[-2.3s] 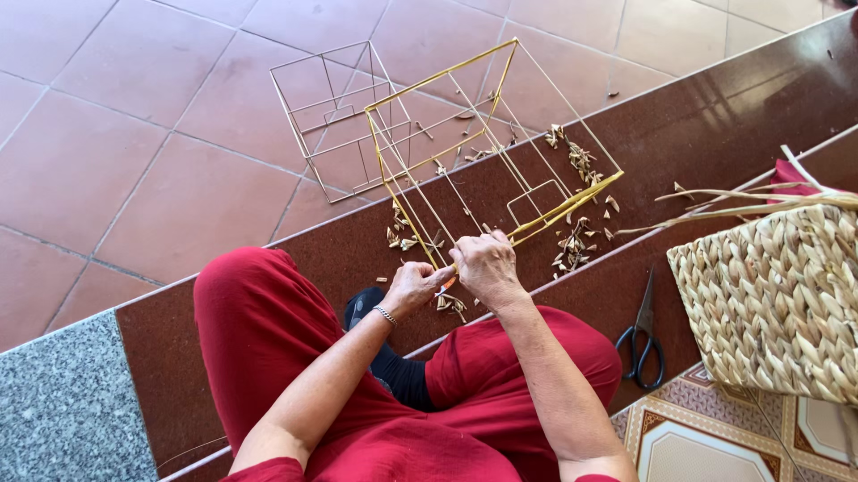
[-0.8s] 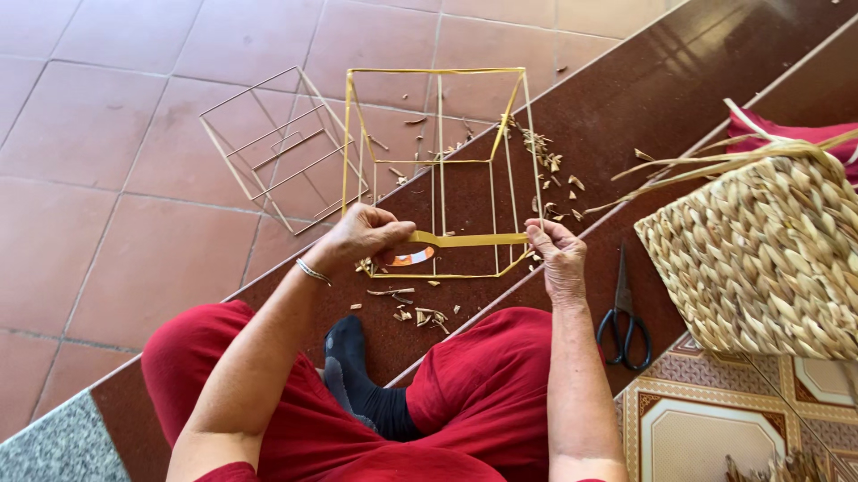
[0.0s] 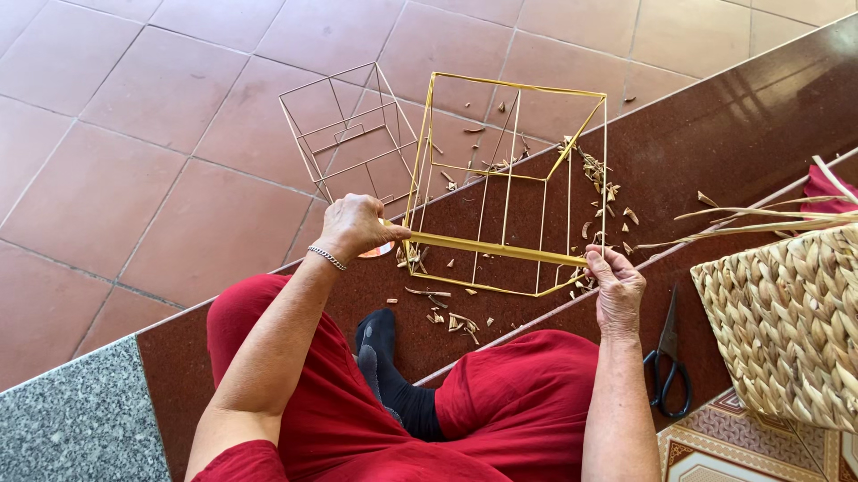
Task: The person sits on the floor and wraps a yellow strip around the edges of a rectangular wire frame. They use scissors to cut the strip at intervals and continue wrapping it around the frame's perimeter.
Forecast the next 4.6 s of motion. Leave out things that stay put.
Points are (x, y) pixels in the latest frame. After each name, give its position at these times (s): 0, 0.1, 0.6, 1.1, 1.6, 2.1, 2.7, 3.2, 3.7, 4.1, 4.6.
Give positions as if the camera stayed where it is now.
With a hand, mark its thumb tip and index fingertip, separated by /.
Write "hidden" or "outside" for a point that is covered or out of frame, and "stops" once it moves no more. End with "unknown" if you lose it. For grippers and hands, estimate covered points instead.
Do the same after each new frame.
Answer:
large wire frame with yellow-taped edges: (507, 185) (509, 184) (512, 182) (507, 180) (507, 175) (503, 167) (500, 171) (503, 173) stops
roll of yellow tape: (377, 245) (378, 244) (366, 231) (352, 217) (367, 223) (405, 256) (412, 260) (414, 266) (443, 274) (432, 288) (442, 275)
black scissors: (668, 352) (668, 352) (668, 352) (668, 352) (668, 352) (668, 352) (668, 352) (668, 352) (668, 352) (657, 336) (664, 327)
left hand: (412, 238)/(378, 228) (411, 237)/(377, 230) (410, 229)/(399, 212) (428, 235)/(411, 229) (422, 240)/(421, 238) (469, 257)/(463, 255) (476, 268)/(469, 266) (476, 270)/(467, 265) (467, 266)/(461, 260) (462, 266)/(448, 270) (450, 266)/(449, 263)
right hand: (593, 254)/(593, 246) (593, 255)/(594, 247) (596, 253)/(599, 246) (524, 248)/(532, 248) (610, 236)/(616, 245) (551, 233)/(543, 240) (508, 244)/(495, 251) (481, 257)/(478, 264) (544, 260)/(534, 260) (644, 364)/(677, 351) (650, 338)/(681, 331)

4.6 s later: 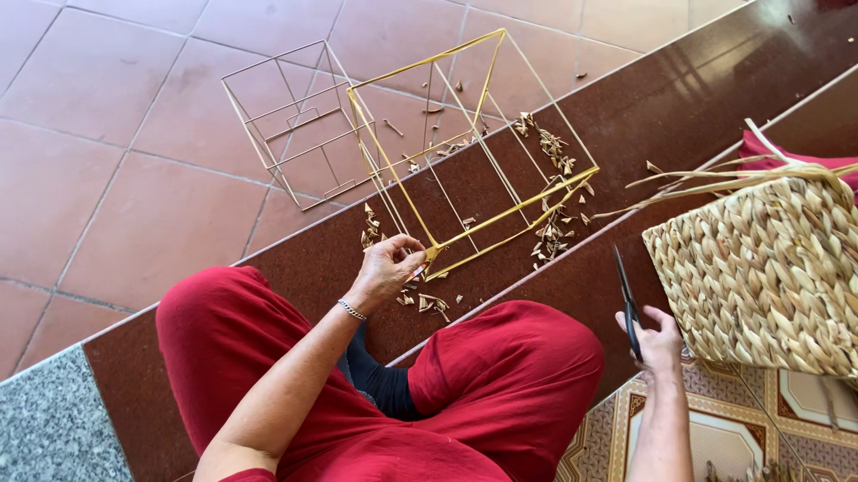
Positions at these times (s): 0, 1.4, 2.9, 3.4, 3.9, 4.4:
large wire frame with yellow-taped edges: (469, 155) (469, 155) (478, 162) (489, 163) (495, 158) (495, 158)
roll of yellow tape: (414, 265) (407, 286) (372, 221) (371, 264) (449, 272) (498, 268)
black scissors: (629, 305) (484, 322) (652, 327) stops
left hand: (421, 256)/(420, 253) (417, 269)/(416, 271) (372, 226)/(369, 219) (380, 253)/(377, 248) (451, 268)/(455, 264) (482, 307)/(488, 286)
right hand: (617, 317)/(645, 309) (501, 349)/(492, 314) (553, 224)/(540, 222) (426, 232)/(418, 239) (473, 270)/(473, 258) (542, 250)/(541, 254)

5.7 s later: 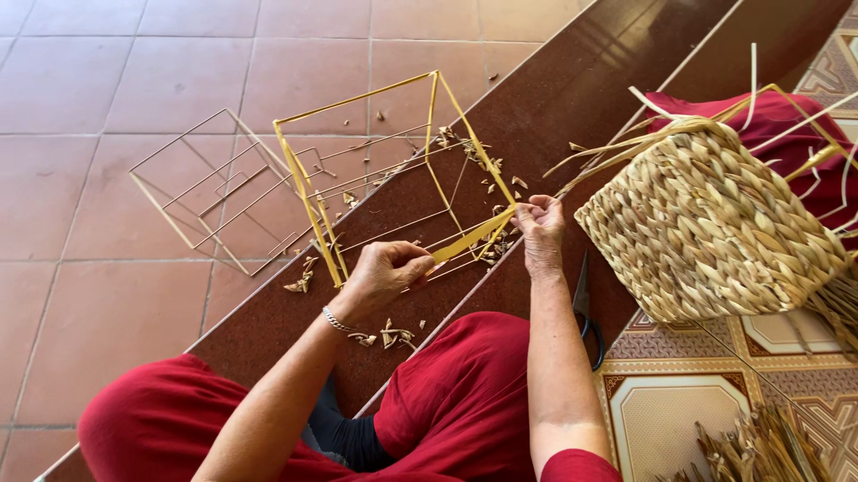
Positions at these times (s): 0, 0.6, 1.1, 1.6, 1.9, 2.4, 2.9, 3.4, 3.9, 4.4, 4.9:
large wire frame with yellow-taped edges: (395, 181) (404, 186) (404, 187) (403, 186) (394, 189) (395, 188) (388, 188) (379, 180) stops
roll of yellow tape: (410, 272) (317, 291) hidden hidden hidden (292, 286) (292, 290) (290, 293) (290, 290) (288, 287) (306, 284)
left hand: (429, 260)/(432, 262) (351, 282)/(325, 288) (354, 278)/(320, 282) (342, 274)/(332, 265) (342, 285)/(338, 276) (348, 281)/(349, 270) (341, 277)/(345, 275) (358, 274)/(351, 272) (360, 273)/(353, 272) (355, 273)/(346, 272) (359, 284)/(351, 285)
right hand: (519, 204)/(533, 197) (526, 205)/(538, 201) (525, 207)/(536, 203) (523, 207)/(525, 206) (516, 214)/(507, 210) (512, 204)/(510, 203) (250, 417)/(248, 396) (412, 238)/(409, 248) (456, 219)/(453, 215) (419, 229)/(405, 237) (512, 186)/(492, 189)

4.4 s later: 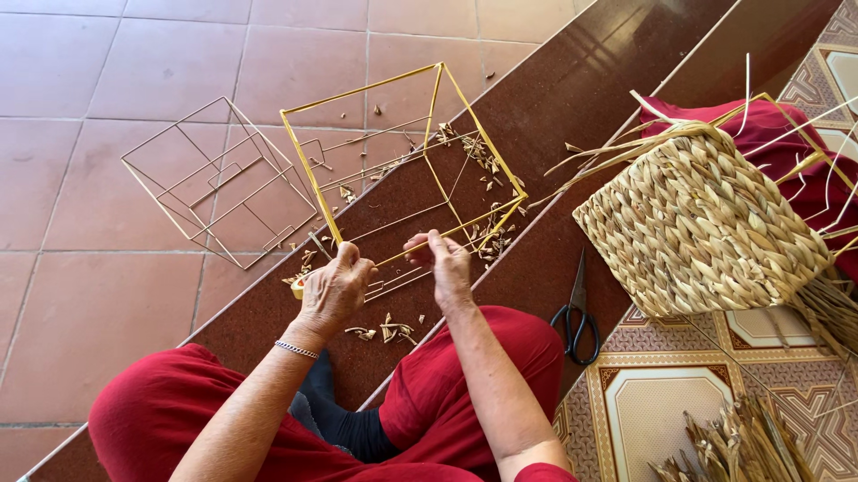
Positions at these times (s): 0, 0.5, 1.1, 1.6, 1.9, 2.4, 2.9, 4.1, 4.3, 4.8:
roll of yellow tape: (307, 285) (325, 282) (360, 282) (363, 291) (367, 293) (362, 301) (360, 308) (362, 317) (363, 328) (365, 277)
black scissors: (576, 307) (576, 307) (578, 310) (594, 322) (570, 330) (397, 377) (402, 373) (397, 346) (467, 338) (591, 337)
left hand: (374, 273)/(365, 271) (378, 283)/(369, 285) (366, 277)/(362, 255) (375, 282)/(367, 283) (369, 281)/(368, 279) (367, 285)/(365, 286) (365, 284)/(364, 286) (367, 303)/(367, 305) (371, 308)/(368, 306) (369, 265)/(364, 266)
right hand: (438, 230)/(423, 237) (530, 190)/(510, 192) (579, 315)/(598, 308) (601, 329)/(621, 321) (610, 337)/(571, 313) (451, 356)/(424, 355) (444, 362)/(424, 357) (413, 358)/(408, 342) (481, 345)/(475, 318) (577, 343)/(606, 330)

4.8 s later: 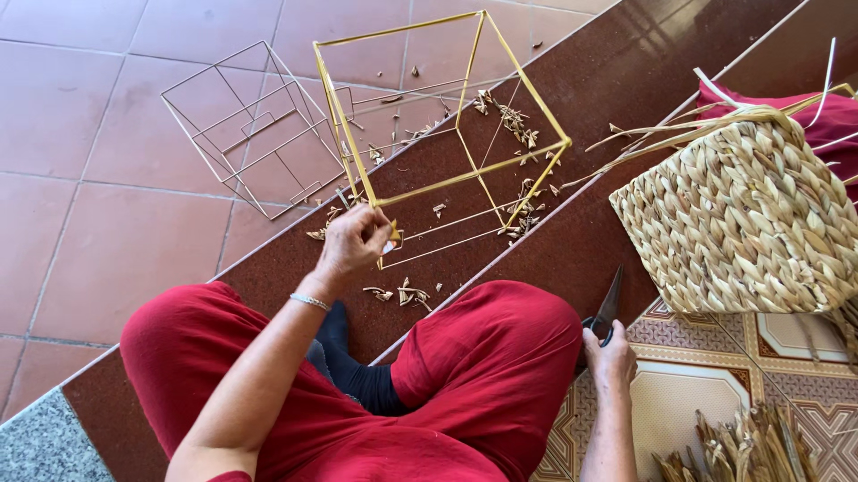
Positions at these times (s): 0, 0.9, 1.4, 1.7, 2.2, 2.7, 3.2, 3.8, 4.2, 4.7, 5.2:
large wire frame with yellow-taped edges: (437, 137) (436, 133) (439, 129) (437, 135) (447, 156) (433, 165) (430, 148) stops
roll of yellow tape: (385, 240) (365, 206) (354, 179) (357, 149) (363, 100) (335, 118) (425, 229) (452, 263) (459, 254) (453, 235) (369, 246)
black scissors: (602, 323) (591, 301) stops
left hand: (389, 229)/(384, 229) (371, 183)/(364, 181) (360, 146)/(356, 150) (360, 104)/(360, 105) (345, 43)/(346, 51) (312, 76)/(315, 79) (429, 218)/(436, 213) (456, 266)/(459, 240) (471, 259)/(479, 248) (472, 233)/(470, 232) (390, 230)/(388, 243)
right hand: (585, 329)/(616, 319) (516, 210)/(524, 199) (514, 194)/(521, 192) (520, 201)/(554, 176) (534, 210)/(520, 214) (530, 182)/(529, 168) (478, 217)/(477, 211) (479, 249)/(484, 253) (535, 219)/(534, 226) (529, 209)/(532, 213) (535, 212)/(553, 208)

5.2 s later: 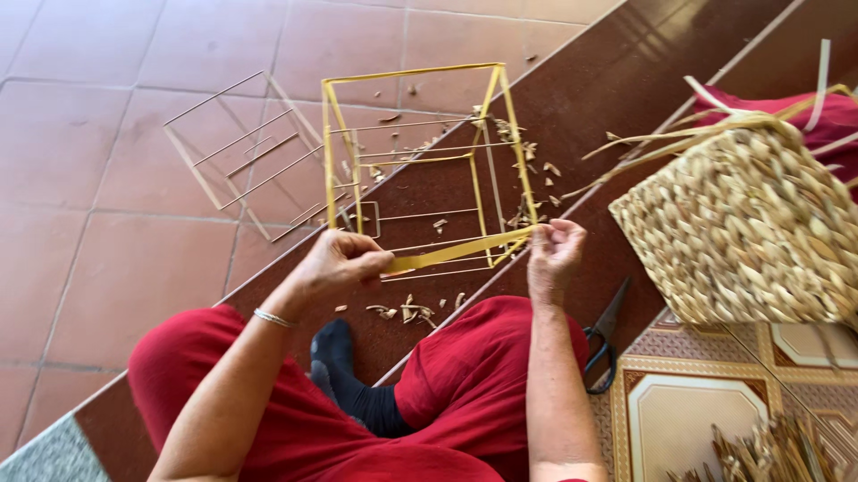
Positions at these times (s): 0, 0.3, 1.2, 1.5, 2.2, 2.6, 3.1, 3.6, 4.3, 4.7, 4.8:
large wire frame with yellow-taped edges: (426, 170) (439, 174) (423, 170) (423, 166) (409, 144) (407, 148) (409, 152) (407, 152) (429, 153) stops
roll of yellow tape: (367, 272) (331, 277) (276, 277) (277, 265) (321, 257) (320, 258) (321, 260) (314, 268) (369, 266) stops
left hand: (387, 255)/(387, 268) (342, 263)/(328, 271) (335, 268)/(338, 259) (348, 267)/(341, 260) (388, 258)/(383, 255) (390, 259)/(384, 255) (390, 260)/(376, 258) (380, 267)/(373, 264) (379, 262)/(374, 245) (372, 259)/(369, 257) (372, 260)/(369, 258)
right hand: (537, 227)/(555, 223) (549, 228)/(564, 228) (528, 232)/(524, 227) (523, 223)/(527, 221) (485, 195)/(483, 198) (452, 216)/(449, 210) (468, 204)/(466, 208) (527, 174)/(522, 179) (591, 349)/(611, 346) (596, 356)/(625, 352) (592, 357)/(623, 352)

